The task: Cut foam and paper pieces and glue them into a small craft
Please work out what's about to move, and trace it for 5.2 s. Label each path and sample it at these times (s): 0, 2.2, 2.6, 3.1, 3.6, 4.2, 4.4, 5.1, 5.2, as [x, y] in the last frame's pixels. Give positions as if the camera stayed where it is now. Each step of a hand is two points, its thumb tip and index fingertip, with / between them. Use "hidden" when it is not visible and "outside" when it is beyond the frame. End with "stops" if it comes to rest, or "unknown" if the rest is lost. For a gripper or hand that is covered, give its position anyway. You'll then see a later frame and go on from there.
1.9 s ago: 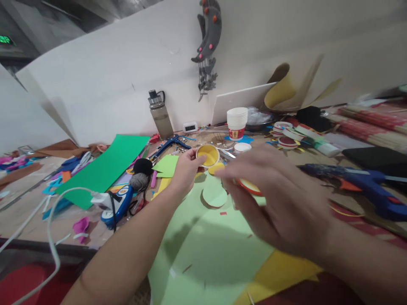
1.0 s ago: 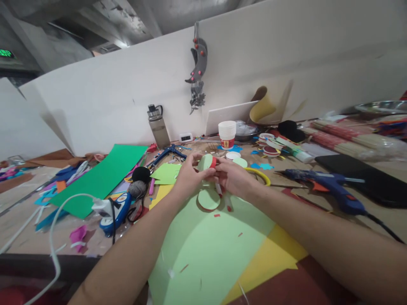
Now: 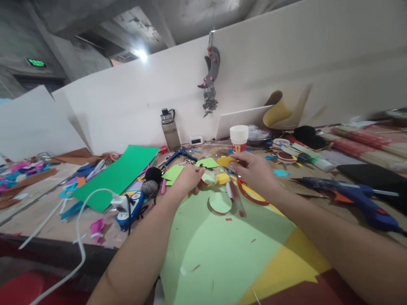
red paper cup base with green lining: [208, 179] [206, 183] [206, 183] [206, 183] [206, 183] [206, 181] [207, 181] [213, 167] [217, 166]
yellow foam circle: [226, 161] [198, 155] [199, 155] [203, 167] [202, 191] [197, 198] stops
scissors with red and yellow handles: [239, 180] [229, 159] [231, 156] [231, 160] stops
left hand: [208, 171]/[205, 179] [201, 155]/[197, 155] [203, 156]/[199, 155] [206, 167]/[202, 167] [206, 191]/[203, 189] [211, 188]/[203, 182] [212, 190]/[208, 178] [214, 170]/[210, 167] [220, 173]/[213, 168]
right hand: [232, 162]/[225, 159] [224, 172]/[221, 154] [224, 167]/[223, 155] [225, 169]/[223, 159] [225, 171]/[223, 163] [223, 171]/[222, 162] [223, 170]/[223, 162] [223, 172]/[223, 154] [226, 173]/[224, 154]

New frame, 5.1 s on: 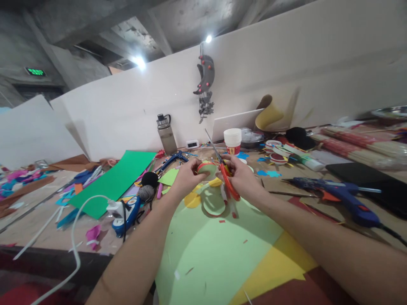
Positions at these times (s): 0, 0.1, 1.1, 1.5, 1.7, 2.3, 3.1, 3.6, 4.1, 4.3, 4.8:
red paper cup base with green lining: [207, 171] [210, 170] [207, 167] [182, 154] [182, 154] stops
scissors with red and yellow handles: [222, 165] [223, 166] [229, 159] [219, 174] [217, 176] stops
left hand: [209, 174]/[204, 171] [214, 176]/[207, 172] [204, 160]/[211, 156] [178, 152]/[183, 145] [178, 153]/[184, 145] [183, 153]/[189, 146] [184, 154]/[190, 147] [186, 154]/[191, 146] [185, 153]/[190, 145] [180, 152]/[187, 144] [180, 154]/[188, 146]
right hand: [217, 176]/[217, 157] [220, 177]/[217, 157] [221, 165]/[224, 147] [207, 182]/[212, 177] [205, 184]/[214, 183] [206, 184]/[214, 188] [205, 186]/[213, 188] [206, 184]/[217, 190] [203, 190]/[213, 189] [205, 187]/[216, 191] [205, 182]/[221, 191]

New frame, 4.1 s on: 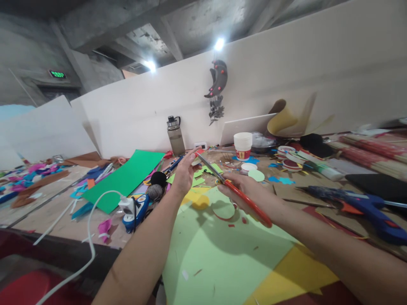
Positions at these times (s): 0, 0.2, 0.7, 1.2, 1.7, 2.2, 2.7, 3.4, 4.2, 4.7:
red paper cup base with green lining: [197, 157] [196, 156] [196, 157] [196, 157] [197, 157] [197, 158] [196, 158] [194, 157] [190, 163] [190, 164]
scissors with red and yellow handles: [226, 182] [227, 180] [227, 180] [228, 179] [228, 180] [228, 181] [228, 180] [227, 181] [230, 174] [229, 173]
left hand: [196, 153]/[201, 146] [191, 153]/[198, 146] [191, 154]/[199, 147] [193, 156]/[200, 147] [193, 155]/[201, 148] [194, 156]/[201, 148] [194, 156]/[202, 149] [190, 151]/[197, 150] [185, 147]/[190, 159] [185, 147]/[188, 159]
right hand: [213, 191]/[224, 191] [216, 188]/[227, 193] [216, 183]/[232, 193] [217, 183]/[231, 193] [217, 182]/[231, 193] [218, 182]/[230, 193] [219, 181]/[228, 192] [218, 182]/[235, 198] [233, 178]/[227, 165] [234, 180]/[225, 165]

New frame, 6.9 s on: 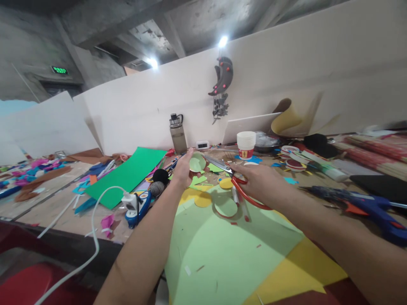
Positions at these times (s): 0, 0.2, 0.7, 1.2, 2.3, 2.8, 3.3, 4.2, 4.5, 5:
red paper cup base with green lining: [197, 163] [198, 163] [197, 163] [198, 164] [198, 165] [195, 162] [201, 159] [217, 171] [211, 162] [216, 159]
scissors with red and yellow handles: [232, 172] [233, 172] [233, 172] [232, 171] [233, 171] [235, 168] [242, 161] [250, 157] [248, 156] [242, 162]
left hand: [194, 147]/[203, 153] [195, 147]/[204, 153] [195, 147]/[203, 154] [198, 149]/[204, 156] [197, 149]/[205, 157] [193, 146]/[201, 153] [197, 151]/[204, 149] [229, 177]/[230, 164] [208, 157]/[212, 150] [212, 158]/[212, 147]
right hand: [236, 178]/[229, 165] [237, 179]/[229, 166] [237, 177]/[229, 164] [236, 177]/[230, 164] [242, 178]/[231, 166] [241, 174]/[231, 163] [230, 167]/[231, 156] [236, 163]/[240, 153] [235, 162]/[237, 152] [229, 166]/[233, 158]

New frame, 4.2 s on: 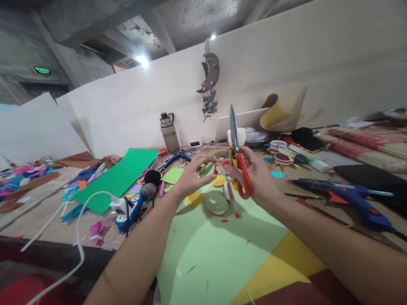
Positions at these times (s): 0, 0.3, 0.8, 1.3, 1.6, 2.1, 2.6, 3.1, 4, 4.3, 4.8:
red paper cup base with green lining: [207, 170] [200, 161] [205, 158] [206, 158] [211, 161] [218, 168] [208, 162] [193, 156] [193, 156] [191, 154] [189, 154]
scissors with red and yellow handles: [237, 155] [234, 154] [230, 160] [228, 162] [231, 160] [235, 159] [235, 155] [220, 175] stops
left hand: [218, 176]/[219, 163] [197, 157]/[201, 149] [200, 158]/[200, 147] [204, 163]/[202, 147] [211, 168]/[208, 152] [220, 175]/[221, 157] [199, 155]/[206, 149] [183, 149]/[191, 142] [184, 148]/[192, 142] [181, 148]/[190, 141] [180, 147]/[188, 140]
right hand: [223, 162]/[228, 151] [222, 161]/[224, 150] [217, 165]/[222, 156] [219, 165]/[220, 160] [217, 167]/[224, 158] [225, 169]/[228, 155] [224, 163]/[225, 149] [208, 178]/[221, 185] [208, 180]/[221, 188] [208, 180]/[219, 189] [208, 182]/[223, 191]

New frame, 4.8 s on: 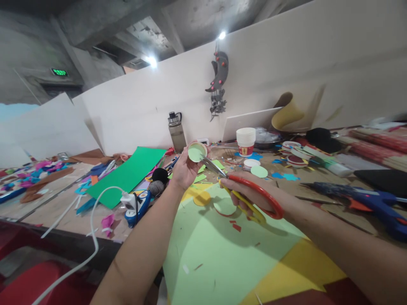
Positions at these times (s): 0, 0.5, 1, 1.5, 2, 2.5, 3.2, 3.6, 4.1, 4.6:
left hand: [188, 146]/[196, 138] [189, 148]/[196, 139] [192, 153]/[200, 146] [193, 154]/[201, 146] [194, 154]/[201, 147] [194, 154]/[202, 147] [194, 155]/[201, 147] [192, 154]/[199, 146] [194, 152]/[199, 144] [196, 154]/[201, 146]
right hand: [217, 181]/[232, 191] [219, 176]/[228, 188] [221, 174]/[227, 188] [222, 173]/[225, 188] [221, 173]/[225, 187] [221, 174]/[227, 190] [220, 176]/[224, 188] [216, 180]/[232, 188] [216, 186]/[228, 189] [215, 183]/[227, 190]

